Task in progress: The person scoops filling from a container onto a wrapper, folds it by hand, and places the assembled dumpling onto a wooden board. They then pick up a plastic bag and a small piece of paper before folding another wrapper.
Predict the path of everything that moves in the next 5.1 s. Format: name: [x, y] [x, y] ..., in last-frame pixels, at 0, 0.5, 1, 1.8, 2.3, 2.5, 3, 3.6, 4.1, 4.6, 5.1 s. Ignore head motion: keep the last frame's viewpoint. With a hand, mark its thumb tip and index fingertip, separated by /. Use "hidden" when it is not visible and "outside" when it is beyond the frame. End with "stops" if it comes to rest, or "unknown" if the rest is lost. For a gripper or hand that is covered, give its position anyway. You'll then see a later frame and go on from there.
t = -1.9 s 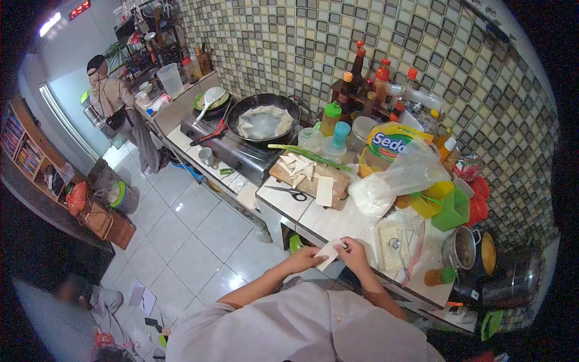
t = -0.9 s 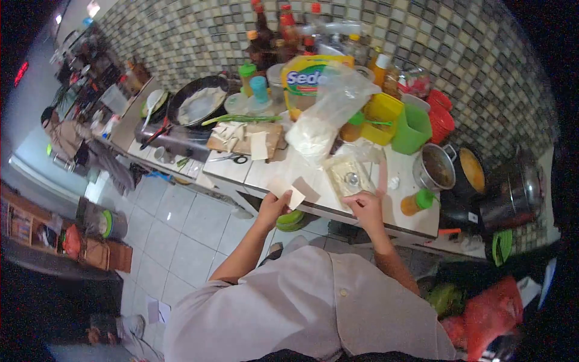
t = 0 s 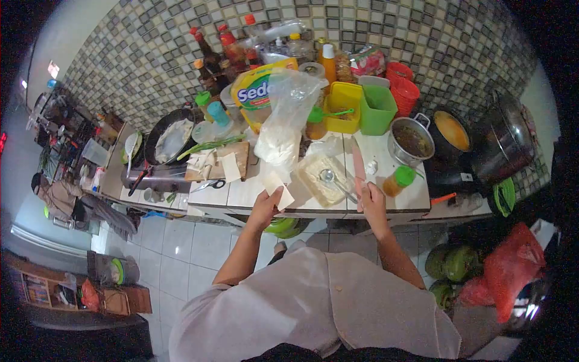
pale rectangular dumpling wrapper: [278, 191] [234, 201] [175, 217] [183, 211] [200, 228] [200, 232] [205, 224] [214, 228] [212, 223] [214, 225] [223, 203]
clear plastic bag of white flour: [284, 125] [284, 125] [284, 125] [284, 125] [284, 125] [284, 125] [284, 125] [284, 125] [284, 125] [278, 136] [253, 162]
left hand: [280, 188]/[284, 188] [234, 200]/[240, 198] [174, 216]/[180, 216] [183, 211]/[189, 209] [203, 226]/[211, 222] [202, 229]/[210, 227] [203, 223]/[209, 222] [212, 227]/[218, 226] [211, 221]/[216, 221] [213, 224]/[218, 223] [239, 196]/[242, 186]
right hand: [363, 186]/[364, 195] [292, 174]/[289, 177] [214, 153]/[218, 152] [212, 174]/[217, 173] [201, 218]/[204, 213] [196, 225]/[199, 221] [253, 159]/[252, 148] [253, 128]/[253, 127] [253, 125]/[254, 124] [288, 112]/[277, 99] [237, 190]/[231, 184]

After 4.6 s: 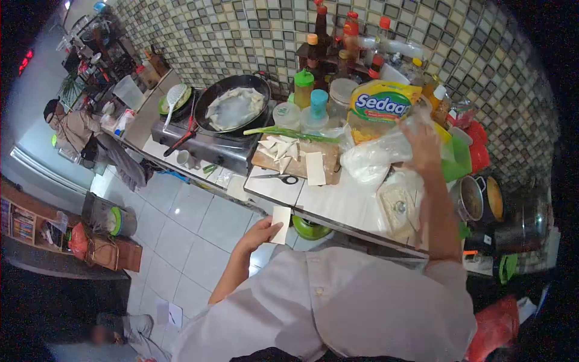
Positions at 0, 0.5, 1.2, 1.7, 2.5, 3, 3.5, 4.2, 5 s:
pale rectangular dumpling wrapper: [280, 224] [307, 208] [354, 176] [288, 194] [261, 209] [252, 206] [250, 205] [248, 209] [258, 218]
clear plastic bag of white flour: [380, 155] [354, 175] [367, 153] [378, 148] stops
left hand: [281, 224]/[285, 223] [334, 209]/[341, 198] [355, 180]/[362, 173] [285, 193]/[292, 190] [258, 211]/[265, 208] [251, 204]/[259, 204] [244, 190]/[262, 201] [249, 218]/[259, 209] [254, 219]/[262, 215]
right hand: [411, 143]/[407, 126] [341, 204]/[337, 195] [410, 157]/[411, 153] [403, 163]/[404, 151] [260, 202]/[264, 189] [253, 209]/[247, 196] [265, 208]/[254, 195] [261, 215]/[252, 205] [266, 221]/[267, 215]

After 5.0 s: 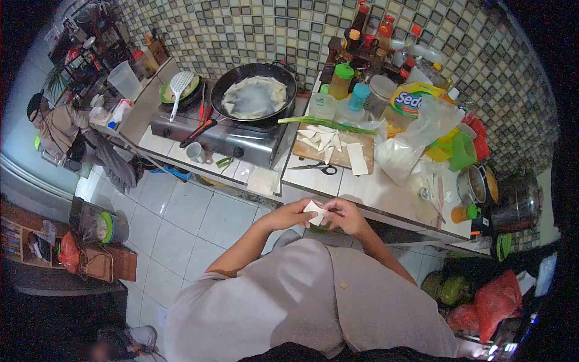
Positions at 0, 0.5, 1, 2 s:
pale rectangular dumpling wrapper: [316, 213] [310, 206] [310, 204] [301, 206]
left hand: [316, 214]/[320, 209] [310, 205]/[316, 200] [310, 200]/[316, 198] [298, 202]/[303, 203]
right hand: [325, 215]/[323, 209] [319, 207]/[320, 206] [316, 201]/[319, 200] [306, 197]/[309, 197]

